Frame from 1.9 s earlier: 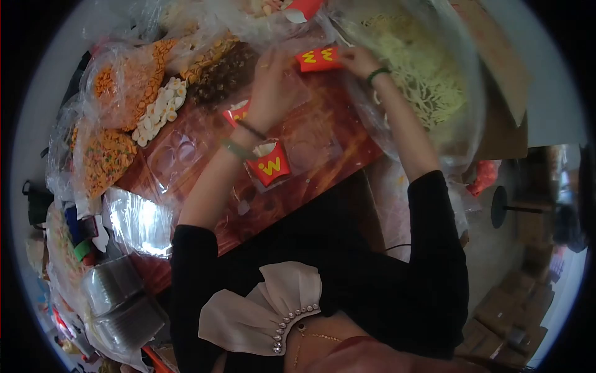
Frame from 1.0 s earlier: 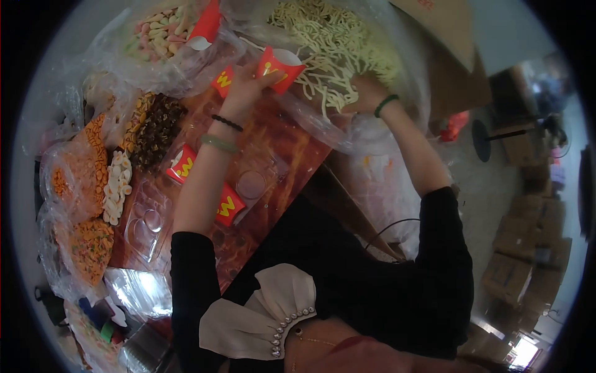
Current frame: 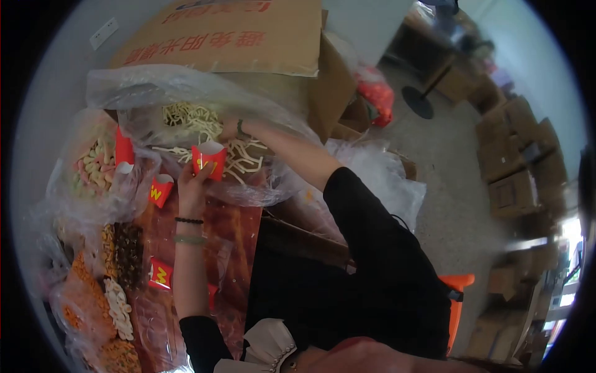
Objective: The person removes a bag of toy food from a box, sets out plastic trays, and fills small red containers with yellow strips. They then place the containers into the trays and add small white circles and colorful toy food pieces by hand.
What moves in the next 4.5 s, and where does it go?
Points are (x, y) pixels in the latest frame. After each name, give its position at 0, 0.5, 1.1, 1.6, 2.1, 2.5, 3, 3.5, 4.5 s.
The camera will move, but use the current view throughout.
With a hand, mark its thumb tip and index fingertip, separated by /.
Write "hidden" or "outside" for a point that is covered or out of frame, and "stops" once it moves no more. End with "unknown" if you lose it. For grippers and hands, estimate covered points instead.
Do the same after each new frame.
red fry carton with yellow W: (209, 160) (215, 149) (215, 148) (209, 149) (209, 149) (202, 154) (198, 177) (197, 170) (155, 314)
bunch of pale yellow toy fries: hidden hidden (203, 133) (199, 139) (200, 136) (195, 142) (191, 163) (190, 157) (140, 305)
left hand: (209, 163)/(204, 154) (217, 151)/(210, 144) (216, 146)/(208, 139) (214, 149)/(203, 142) (214, 150)/(206, 140) (204, 156)/(197, 143) (200, 182)/(188, 166) (200, 171)/(189, 157) (160, 308)/(147, 304)
right hand: (219, 141)/(224, 126) (220, 120)/(217, 94) (208, 133)/(203, 125) (203, 137)/(204, 133) (209, 141)/(207, 137) (202, 146)/(197, 142) (196, 150)/(194, 145) (202, 146)/(201, 140) (152, 315)/(147, 310)

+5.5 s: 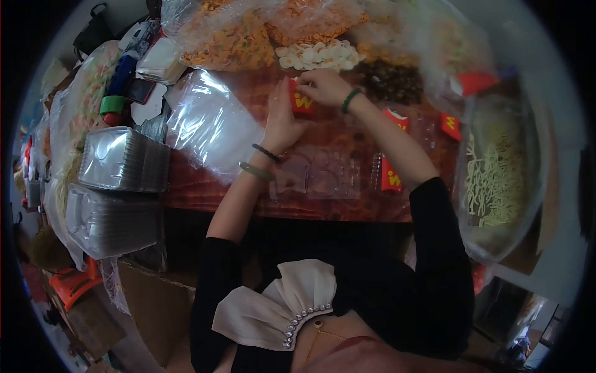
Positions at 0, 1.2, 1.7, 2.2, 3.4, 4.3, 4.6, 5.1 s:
red fry carton with yellow W: (301, 97) (313, 101) stops
red fry carton with yellow W: (451, 126) (462, 126) (468, 130) (476, 136) (482, 153) (481, 153) (459, 141) (474, 141)
red fry carton with yellow W: hidden hidden (468, 136) (498, 162) (503, 163) (503, 163) (489, 159) (491, 161)
left hand: (312, 118)/(289, 80) (456, 140)/(463, 116) (463, 143)/(468, 121) (477, 138)/(476, 131) (482, 139)/(482, 142) (476, 140)/(475, 138) (456, 135)/(455, 124) (486, 166)/(486, 160)
right hand: (298, 88)/(302, 86) (462, 139)/(462, 137) (474, 144)/(473, 144) (493, 157)/(498, 151) (481, 151)/(481, 150) (480, 155)/(482, 145) (489, 160)/(489, 163) (493, 158)/(494, 154)

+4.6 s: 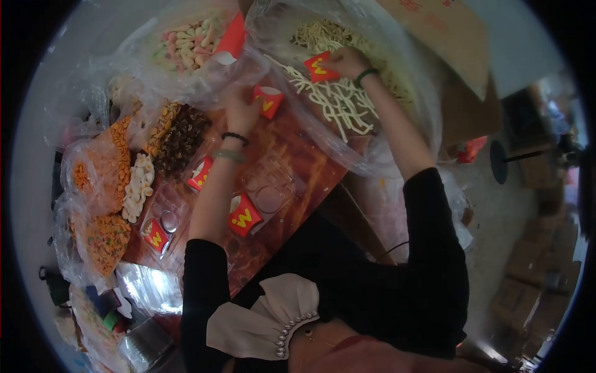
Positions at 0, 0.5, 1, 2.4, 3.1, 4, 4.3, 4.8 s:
red fry carton with yellow W: (320, 67) (297, 85) (300, 90) (327, 84) (327, 86) (323, 91) (328, 97) (323, 97)
bunch of pale yellow toy fries: hidden hidden hidden (331, 70) (324, 69) (326, 72) (329, 81) (323, 81)
left hand: (265, 98)/(255, 89) (306, 92)/(307, 81) (302, 98)/(303, 85) (337, 88)/(335, 78) (336, 90)/(334, 81) (331, 92)/(330, 74) (333, 101)/(334, 82) (330, 101)/(329, 84)
right hand: (325, 64)/(333, 64) (328, 57)/(327, 50) (333, 57)/(338, 38) (338, 77)/(329, 67) (333, 73)/(330, 66) (347, 57)/(344, 60) (333, 65)/(331, 60) (345, 40)/(345, 37)

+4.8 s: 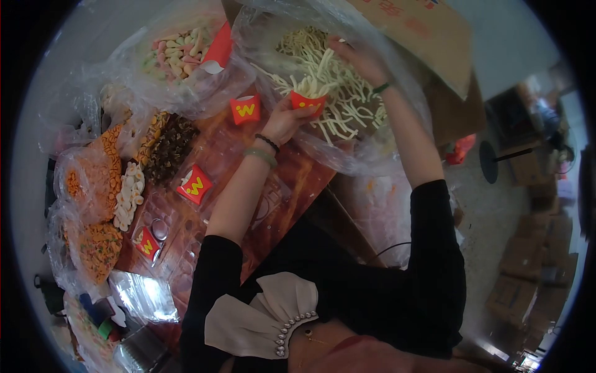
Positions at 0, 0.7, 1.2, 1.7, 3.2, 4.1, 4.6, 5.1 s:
red fry carton with yellow W: (307, 104) (282, 116) (218, 180) (174, 268) (177, 294) stops
bunch of pale yellow toy fries: (308, 88) (281, 97) hidden hidden (175, 281) stops
small white toy fried egg: hidden hidden hidden hidden hidden hidden (118, 231) (178, 256)
small white toy fried egg: hidden hidden hidden hidden hidden (125, 193) (115, 219) (157, 268)
small white toy fried egg: hidden hidden hidden hidden hidden hidden (107, 233) (155, 285)
left hand: (314, 108)/(313, 91) (295, 119)/(294, 105) (236, 178)/(228, 159) (187, 255)/(176, 244) (131, 199)/(119, 191) (114, 200)/(114, 196) (108, 233)/(108, 226) (151, 286)/(148, 277)
right hand: (327, 47)/(328, 44) (294, 111)/(295, 108) (222, 167)/(211, 166) (176, 264)/(170, 260) (125, 186)/(121, 182) (146, 215)/(143, 210) (114, 230)/(112, 222) (175, 256)/(175, 250)

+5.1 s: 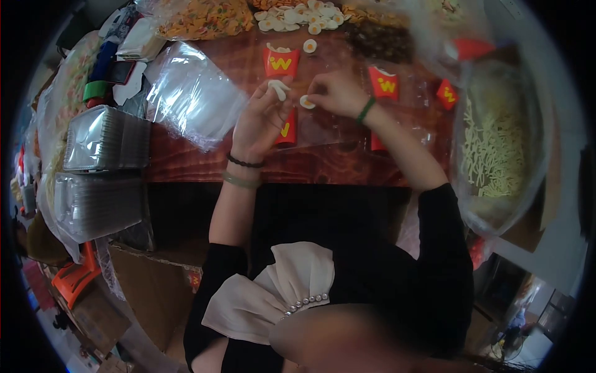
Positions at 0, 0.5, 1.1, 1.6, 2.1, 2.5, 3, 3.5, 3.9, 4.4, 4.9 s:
small white toy fried egg: (279, 86) (306, 84) (405, 67) (404, 75) stops
small white toy fried egg: (278, 92) (308, 96) (386, 126) (406, 119) (414, 126) (417, 127) (411, 122) stops
left hand: (270, 88)/(277, 78) (302, 93)/(305, 77) (385, 121)/(387, 108) (407, 119)/(401, 104) (408, 171)/(415, 169) (397, 171)/(411, 166) (399, 167)/(411, 162) (386, 142)/(397, 137) outside outside outside
right hand: (310, 99)/(314, 95) (314, 101)/(314, 92) (415, 73)/(415, 68) (419, 108)/(415, 102) (418, 126)/(418, 122) (421, 134)/(421, 128) (419, 105)/(419, 101) (401, 74)/(406, 76) (385, 38)/(387, 35) (345, 39)/(343, 34) (343, 41)/(340, 35)

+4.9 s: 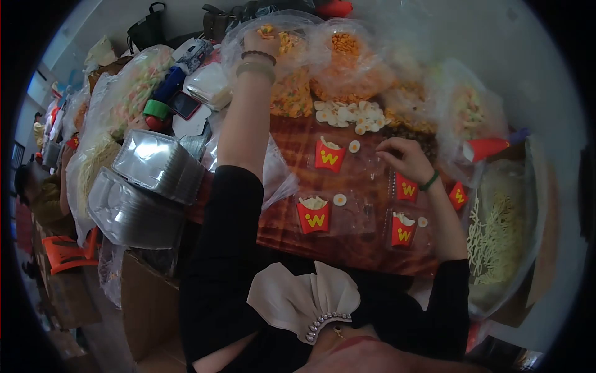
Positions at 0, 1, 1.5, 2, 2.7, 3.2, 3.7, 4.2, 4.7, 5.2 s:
handful of orange toy pizza slices: (267, 33) (312, 165) (307, 165) (306, 162) (296, 165) (288, 158) (300, 160) (302, 165) (274, 168) (289, 165)
orange toy pizza slice: hidden (321, 156) (319, 161) (319, 164) hidden hidden (351, 160) (354, 159) hidden hidden
orange toy pizza slice: hidden hidden hidden hidden hidden hidden (284, 145) (284, 145) (284, 145) (303, 160)
left hand: (270, 31)/(267, 30) (304, 153)/(313, 150) (310, 161)/(313, 156) (311, 158)/(315, 154) (304, 165)/(304, 155) (294, 155)/(291, 145) (308, 158)/(306, 151) (310, 163)/(309, 157) (280, 166)/(277, 156) (296, 161)/(297, 153)
right hand: (382, 156)/(382, 149) (327, 166)/(329, 159) (326, 164)/(325, 162) (325, 164)/(324, 161) (319, 177)/(319, 171) (358, 151)/(358, 148) (354, 165)/(359, 161) (356, 150)/(360, 146) (290, 140)/(289, 134) (311, 163)/(309, 156)

